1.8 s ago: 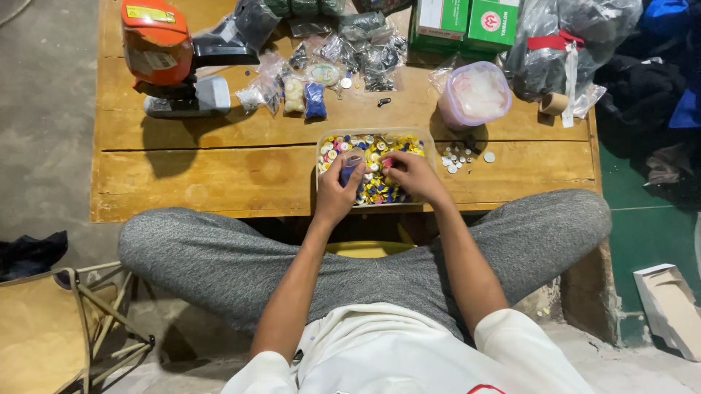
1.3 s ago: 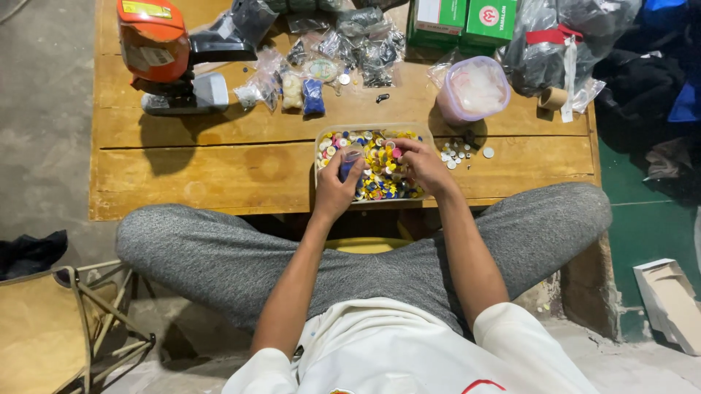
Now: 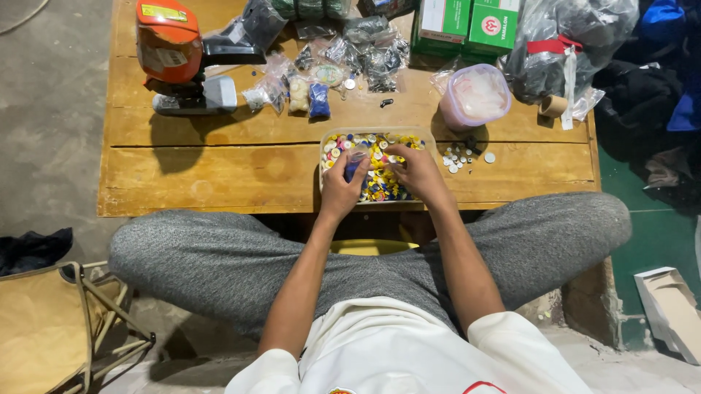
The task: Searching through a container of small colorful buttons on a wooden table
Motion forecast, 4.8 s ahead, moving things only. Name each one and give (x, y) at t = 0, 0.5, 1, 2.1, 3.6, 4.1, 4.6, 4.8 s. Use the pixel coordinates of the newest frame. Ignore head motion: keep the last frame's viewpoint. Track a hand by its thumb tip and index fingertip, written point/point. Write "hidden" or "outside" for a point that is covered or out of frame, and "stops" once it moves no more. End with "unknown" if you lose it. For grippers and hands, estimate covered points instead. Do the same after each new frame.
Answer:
left hand: (369, 160)/(368, 155) (371, 161)/(369, 160) (384, 176)/(378, 161) (376, 168)/(373, 164) (378, 170)/(366, 161) (376, 167)/(365, 156) (369, 163)/(367, 156) (369, 163)/(368, 155)
right hand: (390, 167)/(383, 150) (384, 164)/(384, 161) (387, 154)/(394, 147) (382, 179)/(378, 170) (378, 175)/(379, 161) (386, 165)/(379, 154) (385, 168)/(383, 159) (386, 167)/(383, 160)

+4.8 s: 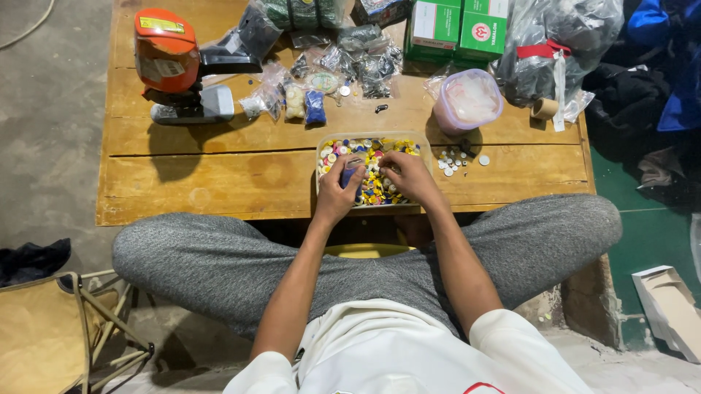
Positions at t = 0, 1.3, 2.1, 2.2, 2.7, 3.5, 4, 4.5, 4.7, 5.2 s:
left hand: (364, 167)/(363, 160) (363, 166)/(362, 159) (361, 166)/(362, 159) (362, 167)/(361, 158) (362, 175)/(350, 155) (349, 159)/(343, 151) (350, 161)/(344, 151) (354, 163)/(345, 152) (358, 165)/(350, 154) (352, 161)/(353, 155)
right hand: (382, 171)/(379, 164) (388, 171)/(383, 162) (390, 165)/(384, 159) (386, 167)/(381, 160) (405, 166)/(388, 146) (361, 157)/(358, 148) (368, 169)/(367, 161) (382, 159)/(378, 148) (379, 159)/(379, 149) (389, 155)/(383, 142)

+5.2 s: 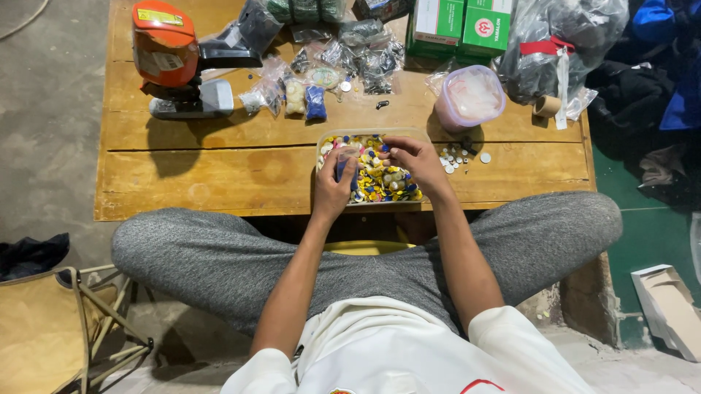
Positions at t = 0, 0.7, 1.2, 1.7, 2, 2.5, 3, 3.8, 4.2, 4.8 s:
small clear bag of blue buttons: (345, 163) (361, 172) (348, 165) (346, 164) stops
small blue button: (386, 148) (371, 154) hidden hidden hidden hidden hidden hidden hidden hidden
left hand: (353, 158)/(354, 151) (379, 177)/(373, 162) (358, 162)/(360, 157) (356, 159)/(357, 153) (357, 160)/(358, 154) (355, 160)/(358, 154) (356, 160)/(358, 154) (357, 157)/(359, 152) (357, 158)/(360, 151) (350, 155)/(354, 149)
right hand: (390, 151)/(384, 139) (379, 160)/(376, 152) (361, 161)/(356, 143) (372, 170)/(365, 164) (380, 157)/(372, 147) (380, 159)/(378, 145) (385, 157)/(379, 146) (394, 141)/(386, 137) (392, 145)/(385, 139) (391, 152)/(384, 145)

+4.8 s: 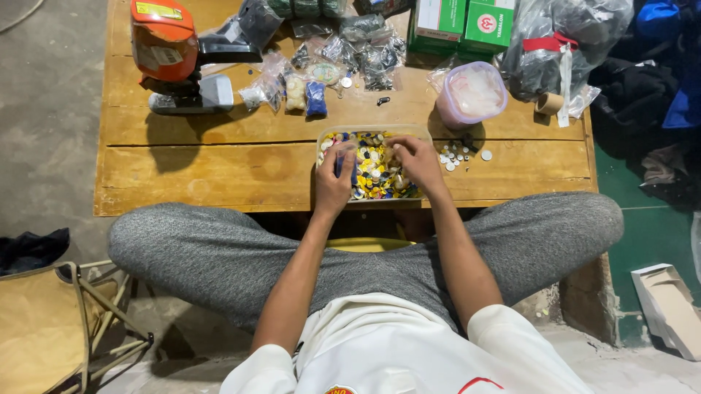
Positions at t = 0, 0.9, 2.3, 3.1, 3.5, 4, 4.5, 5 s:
left hand: (350, 151)/(354, 146) (359, 155)/(343, 139) (369, 165)/(361, 149) (376, 166)/(361, 150) (371, 164)/(360, 151) (371, 164)/(360, 155) (369, 160)/(358, 153) (364, 159)/(358, 155)
right hand: (392, 148)/(384, 142) (373, 151)/(368, 147) (391, 173)/(388, 162) (388, 169)/(384, 156) (389, 161)/(388, 149) (389, 161)/(385, 150) (404, 138)/(390, 136) (397, 159)/(391, 136)

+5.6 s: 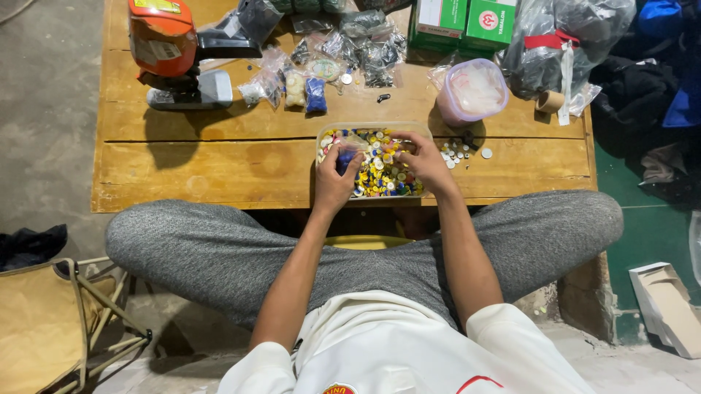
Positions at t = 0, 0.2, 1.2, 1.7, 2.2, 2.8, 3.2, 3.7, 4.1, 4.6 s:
small clear bag of blue buttons: (347, 156) (347, 155) (348, 155) (348, 155) (349, 157) (351, 159) (352, 160) (352, 160) (362, 165) (362, 170)
left hand: (363, 155)/(357, 154) (363, 156)/(357, 156) (361, 154)/(357, 155) (361, 154)/(356, 154) (364, 155)/(356, 152) (369, 158)/(356, 148) (371, 162)/(361, 153) (366, 157)/(363, 153) (382, 169)/(371, 157) (374, 177)/(371, 163)
right hand: (395, 160)/(391, 134) (392, 154)/(389, 134) (386, 149)/(387, 140) (387, 162)/(382, 143) (396, 153)/(389, 144) (394, 146)/(392, 135) (393, 147)/(395, 136) (393, 139)/(395, 128) (385, 144)/(385, 136) (373, 160)/(368, 155)

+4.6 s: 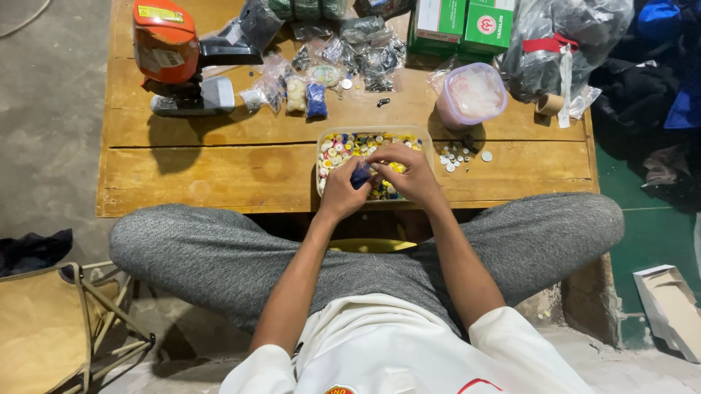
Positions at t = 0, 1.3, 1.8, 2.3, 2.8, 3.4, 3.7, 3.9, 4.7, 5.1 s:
small clear bag of blue buttons: (361, 174) (354, 165) (350, 166) (357, 159) (358, 159) (350, 155) (351, 156) (350, 158) stops
left hand: (374, 181)/(371, 167) (373, 166)/(362, 162) (364, 161)/(363, 156) (372, 170)/(356, 144) (374, 171)/(358, 153) (367, 166)/(353, 148) (366, 168)/(356, 151) (365, 167)/(357, 150) (361, 161)/(353, 150) (366, 160)/(359, 154)
right hand: (373, 164)/(367, 159) (384, 168)/(380, 160) (386, 162)/(381, 154) (393, 162)/(385, 152) (378, 174)/(374, 164) (396, 147)/(390, 141) (392, 154)/(387, 143) (373, 164)/(370, 152) (384, 157)/(377, 147) (387, 158)/(382, 150)

